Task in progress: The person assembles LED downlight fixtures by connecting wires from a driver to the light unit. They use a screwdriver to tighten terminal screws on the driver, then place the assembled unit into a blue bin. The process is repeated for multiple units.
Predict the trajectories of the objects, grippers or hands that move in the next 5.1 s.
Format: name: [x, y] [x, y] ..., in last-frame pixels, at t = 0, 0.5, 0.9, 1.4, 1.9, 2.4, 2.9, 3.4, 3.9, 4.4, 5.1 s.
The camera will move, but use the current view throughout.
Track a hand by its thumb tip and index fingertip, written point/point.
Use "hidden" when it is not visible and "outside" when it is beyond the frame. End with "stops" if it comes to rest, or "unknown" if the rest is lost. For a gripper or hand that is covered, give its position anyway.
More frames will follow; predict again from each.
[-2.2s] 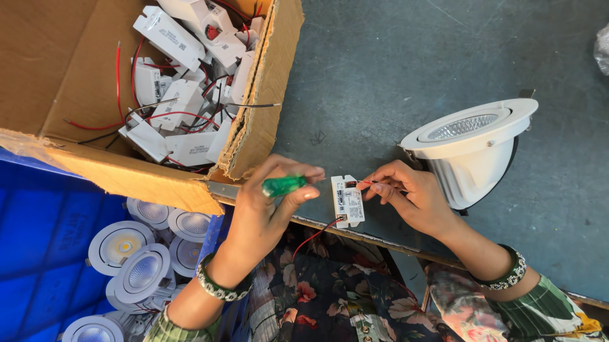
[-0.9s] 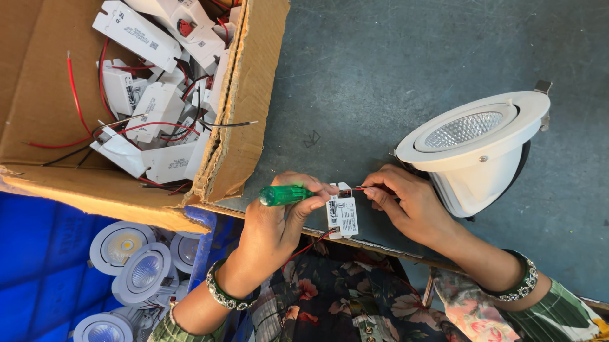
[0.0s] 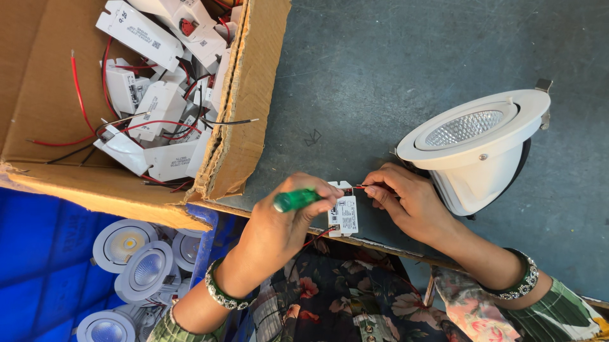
green-handled screwdriver: [299, 199] [321, 213] [324, 215] [326, 218] [331, 215] [295, 202] [314, 196] [318, 198] [350, 212] [302, 192] [304, 197]
small white LED driver with wires: [343, 210] [347, 210] [346, 210] [345, 209] [347, 211] [342, 212] [344, 212] [345, 213] [348, 221] [342, 212] [342, 212]
left hand: [331, 203]/[324, 190] [323, 212]/[337, 199] [324, 215]/[337, 199] [327, 215]/[340, 200] [326, 217]/[344, 199] [328, 204]/[329, 194] [340, 204]/[338, 191] [342, 206]/[338, 193] [340, 213]/[347, 196] [328, 202]/[331, 194] [329, 204]/[327, 192]

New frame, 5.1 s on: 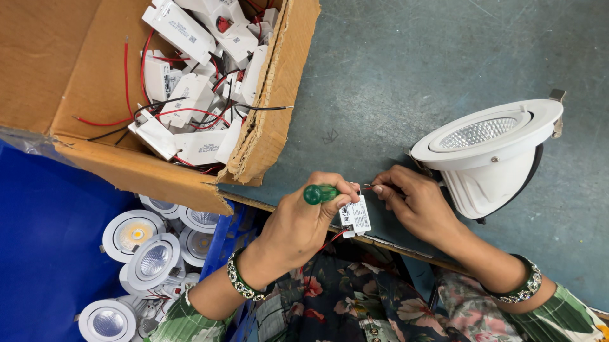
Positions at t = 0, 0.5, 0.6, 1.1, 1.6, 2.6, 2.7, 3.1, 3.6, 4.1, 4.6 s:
green-handled screwdriver: [322, 194] [326, 197] [326, 198] [334, 204] [353, 218] [358, 213] [362, 214] [342, 187] [352, 170] [390, 214] [367, 230]
small white LED driver with wires: [355, 213] [355, 213] [355, 213] [357, 214] [355, 207] [361, 224] [364, 226] [364, 218] [368, 212] [362, 186] [354, 194]
large white LED downlight with cable: [487, 155] [488, 154] [488, 154] [488, 153] [485, 155] [484, 158] [480, 162] [449, 163] [450, 164] [450, 166] [484, 157]
left hand: [346, 201]/[344, 190] [349, 202]/[349, 190] [351, 203]/[349, 190] [355, 206]/[352, 193] [352, 215]/[361, 197] [357, 214]/[363, 200] [359, 215]/[362, 201] [354, 213]/[351, 195] [355, 206]/[348, 192] [378, 231]/[375, 215] [353, 240]/[362, 221]
right hand: [377, 189]/[376, 185] [377, 190]/[376, 185] [376, 190]/[375, 185] [377, 188]/[375, 185] [375, 189]/[373, 185] [380, 190]/[375, 182] [387, 196]/[379, 182] [392, 181]/[387, 170] [396, 177]/[393, 173] [392, 179]/[388, 172] [383, 193]/[378, 193]

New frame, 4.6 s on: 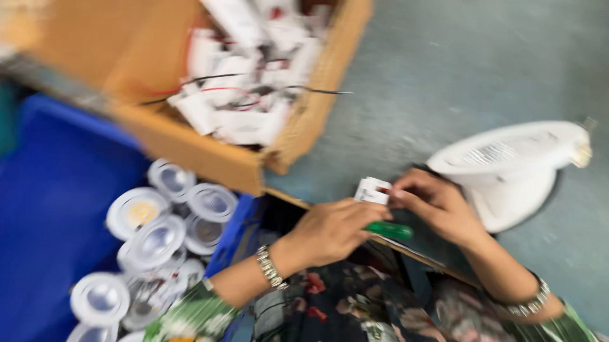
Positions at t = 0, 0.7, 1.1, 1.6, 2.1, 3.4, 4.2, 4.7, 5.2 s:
green-handled screwdriver: [385, 229] [392, 244] [393, 244] [393, 243] [392, 243] [396, 246] [377, 144] [373, 148] [373, 148]
small white LED driver with wires: [373, 194] [372, 201] [373, 199] [374, 199] [375, 196] [380, 200] [378, 214] [381, 222] [379, 231]
large white LED downlight with cable: [507, 171] [503, 170] [513, 165] [516, 163] [521, 157] [522, 153] [526, 167] [485, 171] [482, 176]
left hand: [370, 237]/[382, 219] [374, 243]/[381, 228] [376, 239]/[382, 226] [373, 238]/[381, 226] [373, 239]/[381, 224] [380, 245]/[388, 227] [373, 155]/[370, 134] [394, 207]/[386, 196] [392, 210]/[385, 202]
right hand: [400, 196]/[394, 195] [392, 200]/[393, 193] [395, 204]/[397, 195] [395, 207]/[400, 199] [394, 204]/[402, 196] [400, 205]/[406, 198] [400, 207]/[405, 201] [412, 192]/[407, 189] [406, 204]/[403, 197]

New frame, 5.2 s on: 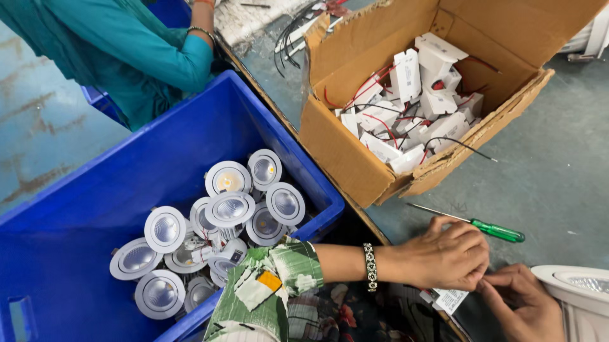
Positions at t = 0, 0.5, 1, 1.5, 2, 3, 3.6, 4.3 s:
green-handled screwdriver: [479, 225] [479, 225] [479, 225] [479, 225] [479, 225] [479, 225] [479, 225] [452, 213]
small white LED driver with wires: [447, 297] [465, 282] [465, 262] [464, 285] [461, 281] stops
large white LED downlight with cable: [582, 299] [594, 308] outside outside outside outside outside outside
left hand: [476, 281]/[472, 270] [479, 267]/[477, 257] [456, 283]/[489, 242] [455, 305]/[481, 265] [457, 305]/[474, 260] [459, 301]/[472, 258] [469, 308]/[480, 254] [474, 226]/[480, 216]
right hand: [482, 288]/[482, 281] [493, 274]/[503, 275] [492, 269]/[489, 260] [490, 294]/[488, 284] [481, 281]/[485, 277] stops

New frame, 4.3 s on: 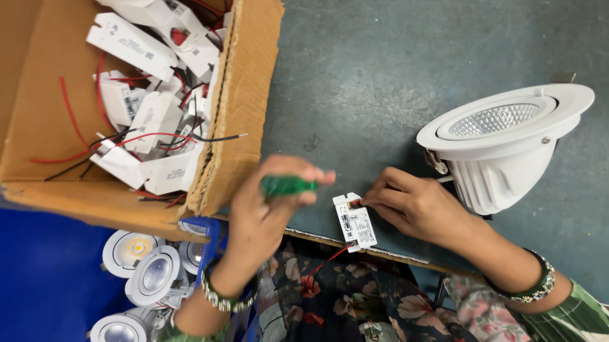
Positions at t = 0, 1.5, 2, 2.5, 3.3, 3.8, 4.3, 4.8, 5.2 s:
green-handled screwdriver: [288, 186] [303, 219] [308, 222] [309, 228] [317, 237] [334, 247] [341, 250] [333, 245] [343, 248]
left hand: [313, 189]/[311, 175] [328, 219]/[321, 202] [331, 223]/[326, 205] [335, 227]/[331, 208] [342, 233]/[332, 213] [354, 236]/[348, 216] [356, 240]/[349, 220] [349, 237]/[344, 217] [346, 236]/[352, 219]
right hand: [372, 211]/[368, 202] [372, 209]/[366, 199] [372, 209]/[367, 198] [373, 210]/[366, 200] [372, 210]/[367, 201] [372, 209]/[367, 200] [377, 212]/[370, 202] [373, 205]/[362, 185] [373, 204]/[364, 184]

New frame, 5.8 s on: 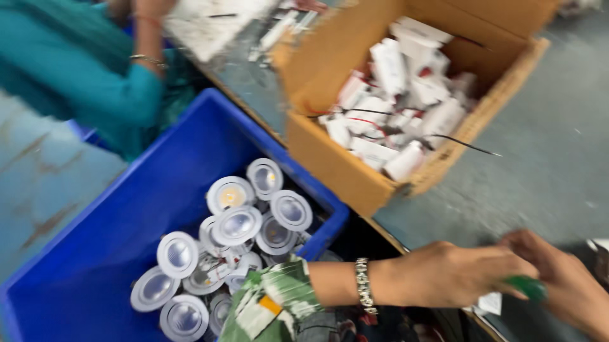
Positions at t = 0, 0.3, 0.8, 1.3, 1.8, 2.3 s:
green-handled screwdriver: [523, 286] [499, 247] [470, 212] [468, 184] stops
small white LED driver with wires: [489, 302] [484, 282] [499, 281] [488, 260] [491, 255] [512, 255]
large white LED downlight with cable: [600, 256] outside outside outside stops
left hand: [496, 281]/[517, 267] [507, 270]/[501, 250] [466, 216]/[489, 213] [487, 301]/[502, 225] [494, 294]/[499, 233] [494, 295]/[500, 232]
right hand: [498, 277]/[498, 244] [510, 262]/[521, 244] [533, 276]/[541, 272] [550, 298]/[560, 296] [559, 295]/[559, 297] [557, 278]/[563, 284]

